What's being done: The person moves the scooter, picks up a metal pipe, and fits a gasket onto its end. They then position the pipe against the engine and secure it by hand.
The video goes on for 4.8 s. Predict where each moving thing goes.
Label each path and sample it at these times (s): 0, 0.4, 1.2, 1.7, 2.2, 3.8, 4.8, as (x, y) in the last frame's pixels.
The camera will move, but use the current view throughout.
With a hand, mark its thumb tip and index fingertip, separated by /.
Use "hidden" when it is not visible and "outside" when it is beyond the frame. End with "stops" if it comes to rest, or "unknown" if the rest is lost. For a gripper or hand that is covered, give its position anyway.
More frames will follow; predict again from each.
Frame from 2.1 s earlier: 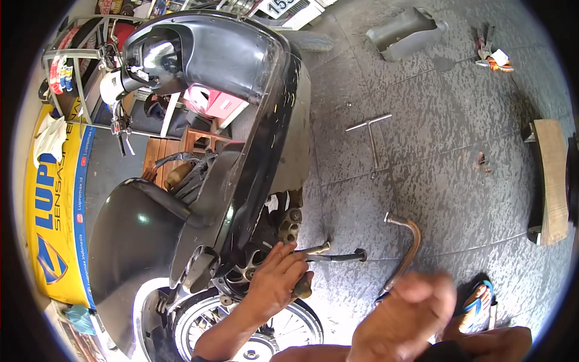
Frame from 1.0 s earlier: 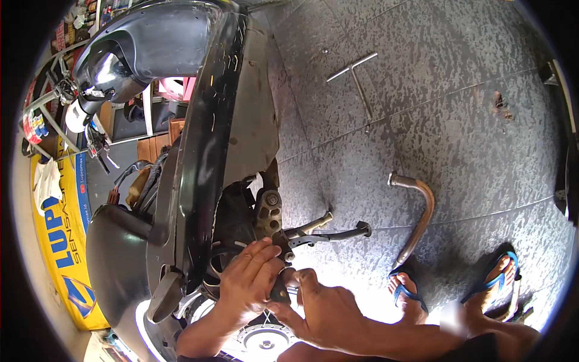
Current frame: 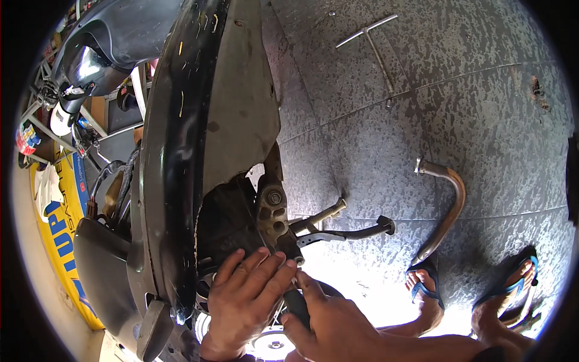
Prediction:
long screwdriver with black and yellow handle: (293, 302) (391, 214) (367, 209) (364, 213) (348, 206) (330, 218) (257, 253)
left hand: (283, 282)/(291, 260) (294, 290)/(287, 262) (309, 303)/(290, 268) (306, 307)/(289, 273) (310, 307)/(292, 273) (306, 308)/(287, 270) (297, 289)/(300, 276)
right hand: (285, 320)/(300, 277) (455, 252)/(441, 228) (392, 220)/(390, 214) (391, 222)/(385, 218) (366, 206)/(351, 202) (360, 221)/(342, 214) (321, 337)/(330, 335)

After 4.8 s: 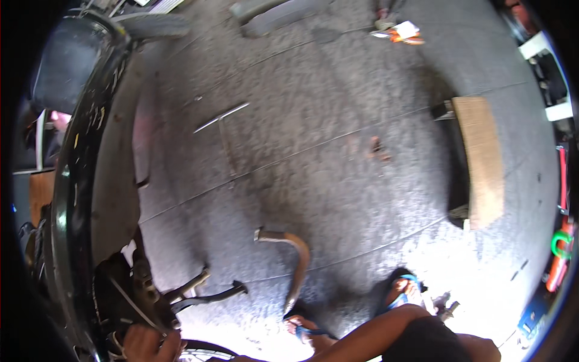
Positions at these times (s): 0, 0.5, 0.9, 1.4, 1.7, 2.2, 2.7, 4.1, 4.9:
long screwdriver with black and yellow handle: (140, 313) (172, 326) (203, 336) (246, 343) (233, 338) (187, 321) (178, 316) (159, 326) (163, 329)
orange-handled pliers: (398, 36) (398, 36) (405, 39) (358, 195) (358, 195) (358, 195) (358, 195) (358, 195) (328, 212)
small white paper: (405, 29) (405, 29) (417, 29) (414, 53) stops
left hand: (179, 341)/(175, 329) (205, 351)/(209, 343) outside/(255, 349) (227, 334)/(225, 310) (203, 308)/(201, 291) (188, 300)/(167, 291) (180, 297)/(159, 288) (171, 313)/(152, 304) (156, 304)/(144, 303)
right hand: outside (304, 191)/(304, 183) (412, 53)/(410, 39) (369, 282)/(346, 277) outside/(278, 347) (214, 353)/(194, 318) (203, 351)/(183, 315) (167, 337)/(150, 301) (317, 234)/(330, 212)

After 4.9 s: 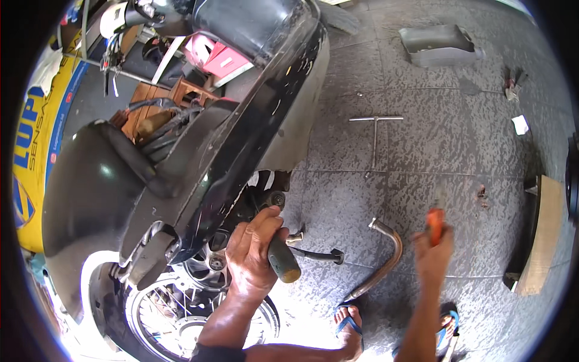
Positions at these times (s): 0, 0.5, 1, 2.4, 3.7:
long screwdriver with black and yellow handle: (276, 249) (275, 249) (270, 247) (260, 250) (428, 261)
orange-handled pliers: (437, 220) (308, 288) outside (284, 302) (468, 247)
left hand: (281, 226)/(281, 218) (287, 229)/(280, 219) (278, 221)/(273, 214) (267, 223)/(261, 211) (359, 314)/(364, 298)
right hand: (420, 234)/(434, 223) (295, 300)/(318, 290) (298, 315)/(316, 307) (274, 293)/(292, 278) (429, 225)/(431, 224)

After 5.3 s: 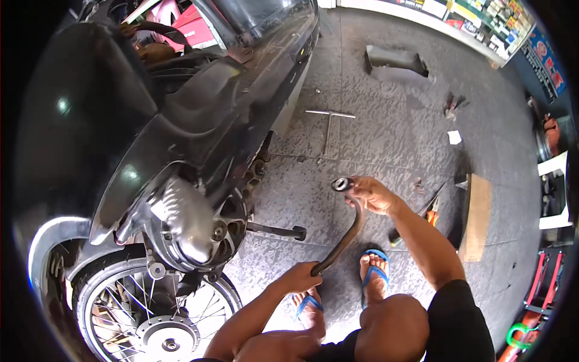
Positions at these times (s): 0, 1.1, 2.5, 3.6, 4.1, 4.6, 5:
curved rusty exhaust pipe: (355, 228) (303, 202) (286, 191) (339, 211) (341, 212) (331, 220) (340, 213)
left hand: (321, 277)/(319, 271) (275, 261)/(267, 263) (282, 253)/(282, 261) (311, 270)/(309, 278) (306, 271)/(299, 273) (312, 203)/(305, 197) (320, 199)/(317, 195)
right hand: (350, 190)/(341, 186) (293, 159)/(284, 167) (253, 158)/(254, 168) (326, 173)/(319, 184) (341, 167)/(325, 176) (333, 193)/(320, 198) (335, 206)/(320, 204)

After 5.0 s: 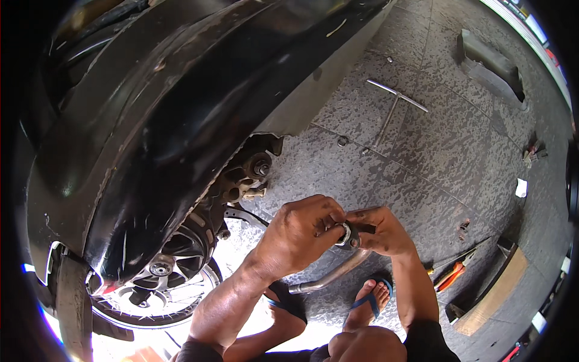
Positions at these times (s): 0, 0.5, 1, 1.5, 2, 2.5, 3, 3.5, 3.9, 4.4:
curved rusty exhaust pipe: (356, 259) (351, 256) (309, 183) (279, 173) (282, 176) (275, 175) (272, 177) (267, 177) stops
left hand: (341, 226)/(339, 217) (320, 214)/(320, 204) (311, 197)/(303, 191) (279, 188)/(268, 172) (279, 193)/(273, 176) (279, 199)/(263, 174) (270, 205)/(256, 180) (266, 204)/(251, 182) (267, 198)/(255, 193) (266, 206)/(248, 185)
right hand: (357, 240)/(341, 224) (333, 229)/(326, 216) (274, 133)/(272, 145) (252, 112)/(250, 110) (273, 115)/(264, 113) (265, 104)/(255, 113) (276, 99)/(259, 108) (273, 98)/(254, 110) stops

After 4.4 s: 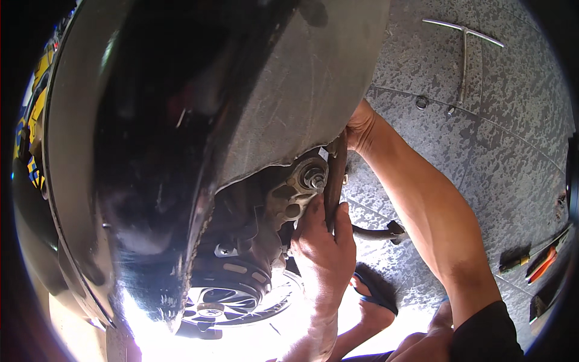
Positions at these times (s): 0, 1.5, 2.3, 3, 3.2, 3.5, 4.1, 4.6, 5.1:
curved rusty exhaust pipe: (336, 176) (327, 180) (328, 182) (326, 183) (327, 181) (325, 181) (331, 175) (322, 173) (324, 175)
left hand: (342, 207)/(317, 185) (304, 206)/(328, 177) (306, 210)/(329, 181) (306, 207)/(330, 182) (307, 206)/(330, 181) (303, 207)/(327, 180) (307, 204)/(329, 176) (302, 195)/(332, 166) (302, 192)/(327, 164)
right hand: (313, 73)/(295, 95) (314, 107)/(307, 110) (323, 97)/(309, 109) (325, 99)/(318, 119) (323, 100)/(316, 120) (327, 95)/(308, 114) (388, 81)/(354, 89) (342, 63)/(303, 89) (347, 100)/(330, 100)

